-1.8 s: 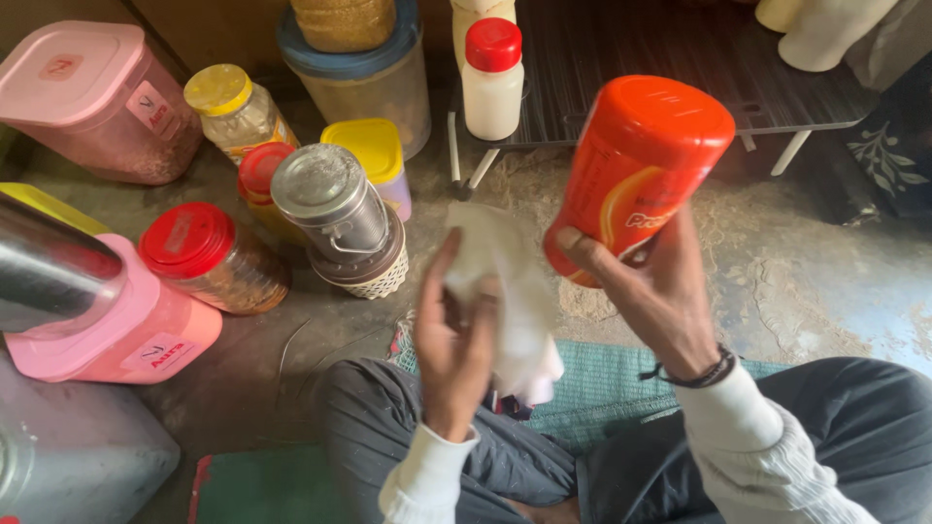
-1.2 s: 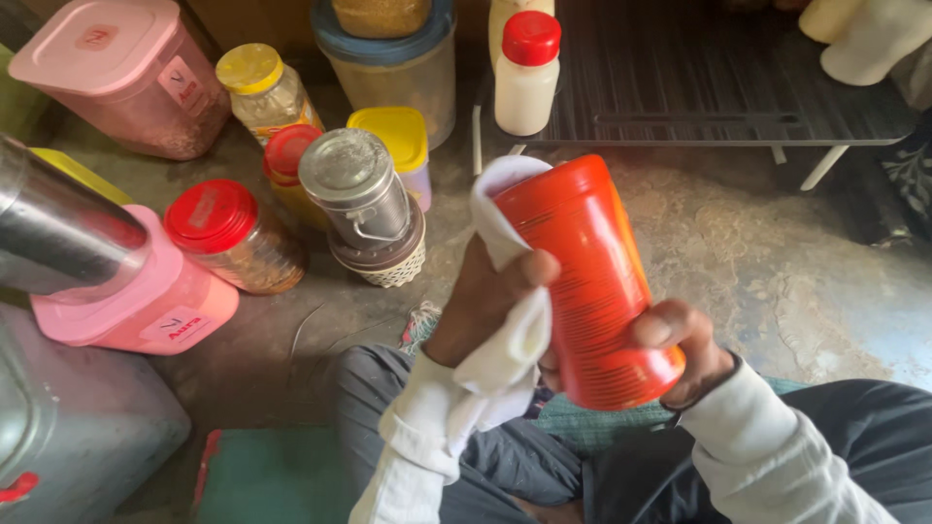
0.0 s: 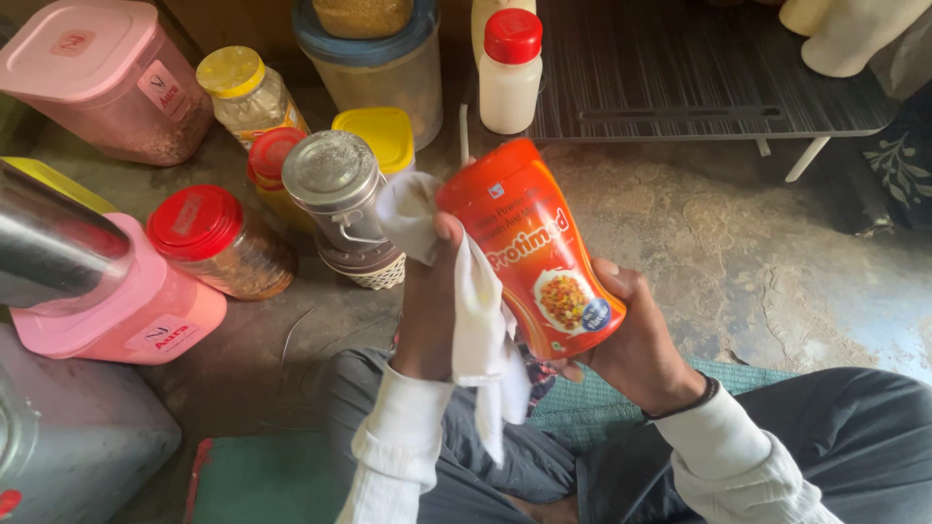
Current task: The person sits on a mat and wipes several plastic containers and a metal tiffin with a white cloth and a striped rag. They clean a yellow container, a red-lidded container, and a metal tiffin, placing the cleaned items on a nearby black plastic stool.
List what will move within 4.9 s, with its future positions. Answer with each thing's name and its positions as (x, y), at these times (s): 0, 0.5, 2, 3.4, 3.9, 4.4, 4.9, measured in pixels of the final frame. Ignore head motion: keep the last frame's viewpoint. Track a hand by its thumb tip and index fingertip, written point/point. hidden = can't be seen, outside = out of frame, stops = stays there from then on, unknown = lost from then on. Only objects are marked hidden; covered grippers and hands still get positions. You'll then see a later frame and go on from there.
orange Protimed plastic container: (532, 250) (548, 260) (548, 206) (516, 217) (547, 245) (545, 275) (564, 304)
white cloth: (469, 306) (463, 256) (546, 314) (439, 302) (531, 403) (520, 312) (557, 227)
left hand: (452, 224)/(469, 183) (508, 158)/(506, 168) (525, 265)/(546, 260) (468, 281)/(479, 270) (482, 280)/(537, 282) (488, 234)/(519, 247) (571, 248)/(528, 208)
right hand: (607, 262)/(542, 283) (604, 265)/(548, 284) (613, 234)/(565, 232) (565, 318)/(562, 271) (570, 258)/(551, 213) (577, 265)/(539, 233) (521, 330)/(558, 246)

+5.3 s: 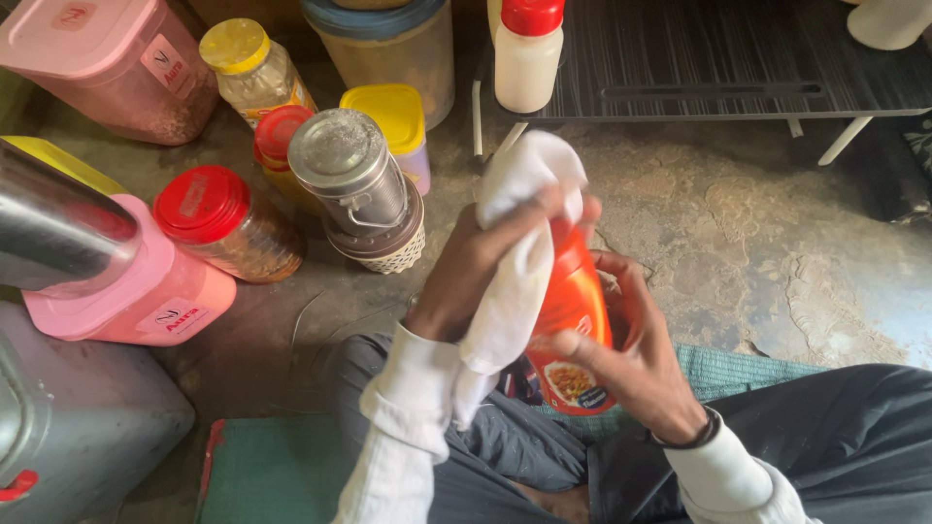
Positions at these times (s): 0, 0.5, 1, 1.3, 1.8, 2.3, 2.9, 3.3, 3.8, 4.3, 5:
orange Protimed plastic container: (565, 303) (569, 226) (588, 267) (580, 265) (584, 262) (576, 245) (578, 259) (566, 290) (592, 254) (663, 198) (610, 227)
white cloth: (513, 262) (576, 321) (554, 363) (564, 362) (558, 355) (541, 303) (531, 305) (538, 223) (486, 235) (553, 314) (527, 314)
left hand: (543, 189)/(572, 186) (562, 252)/(580, 236) (543, 267)/(570, 276) (575, 295)/(572, 255) (541, 278)/(564, 287) (591, 301)/(570, 293) (528, 274)/(511, 236) (556, 218)/(536, 178) (461, 206)/(489, 230) (541, 315)/(558, 296) (549, 270)/(504, 198)
right hand: (556, 337)/(577, 257) (632, 257)/(638, 208) (618, 282)/(586, 223) (623, 267)/(574, 235) (625, 247)/(572, 223) (605, 266)/(598, 204) (632, 258)/(595, 217) (528, 353)/(589, 212) (640, 242)/(632, 196) (755, 188)/(646, 159) (706, 192)/(586, 185)

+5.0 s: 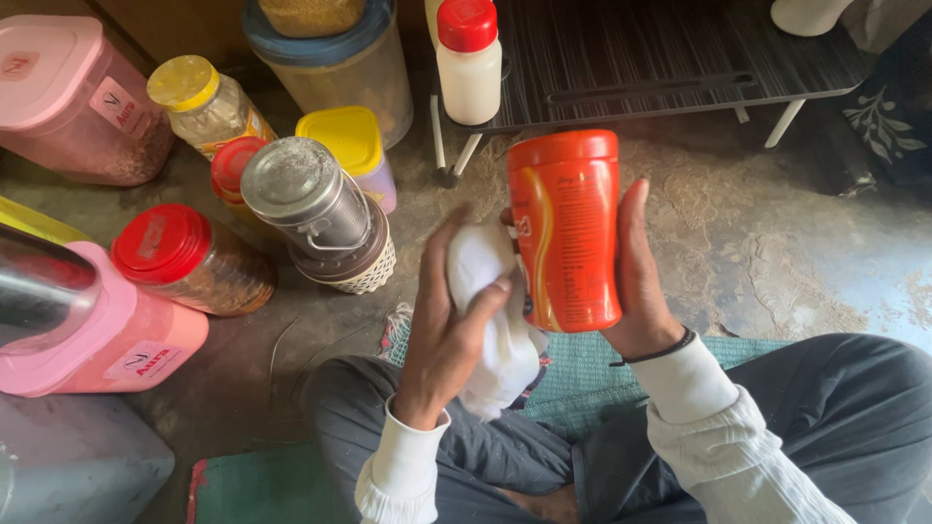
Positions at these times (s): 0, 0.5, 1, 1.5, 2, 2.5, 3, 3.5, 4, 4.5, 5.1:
orange Protimed plastic container: (566, 230) (538, 261) (514, 242) (510, 233) (484, 233) (493, 223) (496, 246) (481, 244) (479, 241) (565, 301) (585, 316)
white cloth: (492, 320) (494, 348) (490, 342) (506, 364) (600, 292) (555, 276) (600, 268) (590, 267) (572, 273) (571, 175) (578, 245)
left hand: (508, 276)/(462, 210) (526, 238)/(514, 220) (506, 220)/(495, 204) (495, 219)/(483, 209) (471, 213)/(463, 203) (475, 218)/(477, 210) (472, 224)/(473, 214) (420, 218)/(463, 208) (418, 231)/(460, 216) (533, 280)/(553, 244) (617, 373)/(564, 268)
right hand: (650, 191)/(542, 191) (599, 212)/(528, 225) (522, 339)/(496, 305) (523, 337)/(509, 330) (639, 304)/(616, 293) (547, 307)/(595, 251) (629, 246)/(627, 214) (605, 260)/(615, 227) (555, 290)/(586, 235) (603, 183)/(590, 148) (559, 244)/(571, 214)

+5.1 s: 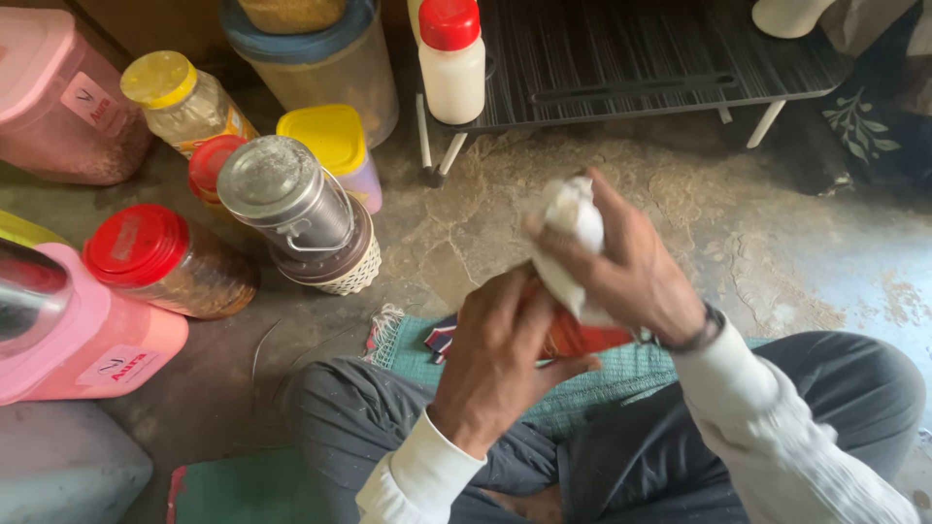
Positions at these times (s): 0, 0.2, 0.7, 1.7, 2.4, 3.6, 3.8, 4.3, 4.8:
orange Protimed plastic container: (575, 313) (565, 309) (551, 305) (540, 223) (599, 179) (397, 227) (341, 164) (441, 111) (618, 38)
white cloth: (568, 240) (609, 199) (578, 243) (617, 249) (630, 216) (418, 144) (426, 257) (501, 309) (501, 309)
left hand: (607, 370)/(553, 265) (602, 379)/(537, 258) (593, 354)/(515, 256) (506, 211)/(512, 175) (614, 171)/(587, 147) (351, 199)/(346, 137) (298, 181)/(312, 127) (463, 119)/(372, 49) (616, 74)/(563, 19)
right hand: (549, 239)/(562, 209) (622, 158)/(597, 155) (578, 204)/(536, 204) (605, 250)/(640, 200) (603, 250)/(683, 176) (390, 210)/(404, 98) (416, 323)/(424, 217) (534, 242)/(528, 191) (616, 107)/(657, 26)

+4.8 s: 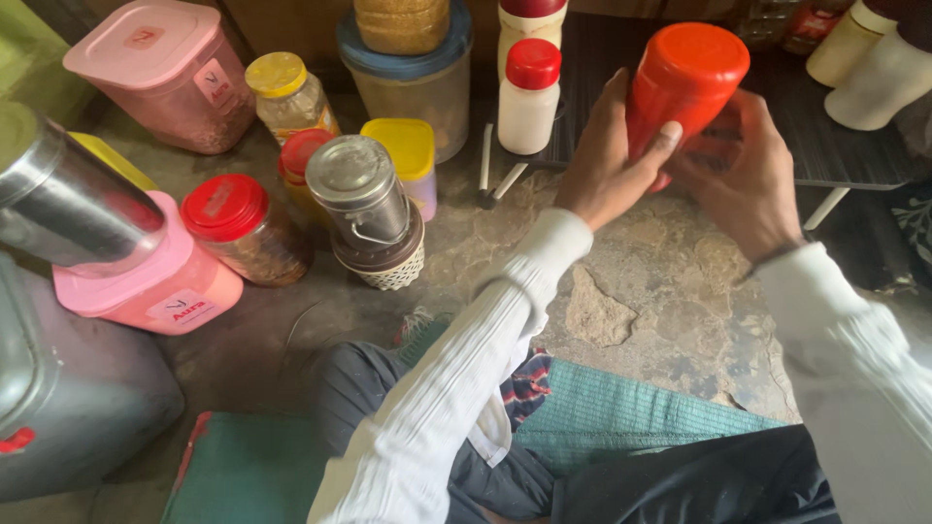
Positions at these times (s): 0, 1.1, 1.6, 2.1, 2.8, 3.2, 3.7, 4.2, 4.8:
orange Protimed plastic container: (677, 99) (732, 85) (801, 91) (810, 95) (913, 101) (913, 109) (887, 120) stops
left hand: (671, 131)/(629, 74) (677, 189)/(670, 104) (745, 160)/(738, 96) (761, 186)/(764, 102) (801, 191)/(846, 115) (799, 181)/(848, 119) (716, 217)/(735, 146) (537, 246)/(507, 194) (388, 257)/(376, 235)
right hand: (666, 161)/(718, 93) (686, 131)/(752, 110) (745, 135)/(824, 114) (786, 145)/(849, 116) (859, 146)/outside (871, 148)/outside (772, 198)/(857, 177) (549, 251)/(570, 219) (406, 270)/(400, 237)

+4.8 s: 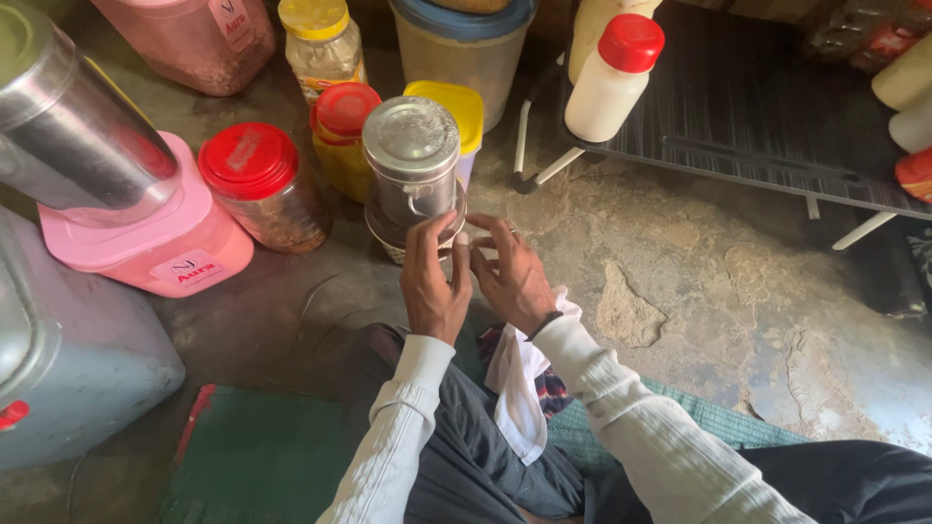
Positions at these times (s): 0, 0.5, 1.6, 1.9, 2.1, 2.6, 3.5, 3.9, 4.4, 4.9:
white cloth: (521, 381) (521, 381) (521, 381) (521, 381) (521, 381) (521, 381) (515, 366) (531, 371) (658, 422) (644, 392)
steel tiffin with wire handle: (415, 172) (415, 172) (415, 172) (415, 172) (415, 172) (415, 172) (414, 157) (474, 201) (561, 283) (563, 274)
round steel tiffin lid: (411, 137) (411, 137) (411, 137) (411, 137) (411, 137) (411, 137) (408, 121) (468, 157) (568, 259) (573, 257)
left hand: (461, 236)/(452, 211) (409, 238)/(405, 225) (304, 158)/(290, 146) (337, 174)/(319, 165) (336, 175)/(320, 167) (385, 208)/(347, 171) (419, 183)/(408, 199) (453, 219)/(445, 232) (535, 289)/(522, 292) (581, 322)/(536, 230)
right hand: (472, 251)/(470, 215) (425, 258)/(424, 227) (388, 268)/(388, 242) (395, 265)/(397, 238) (399, 266)/(399, 238) (422, 266)/(425, 241) (493, 365)/(511, 286) (536, 354)/(536, 328) (651, 378)/(656, 339) (551, 299)/(596, 221)

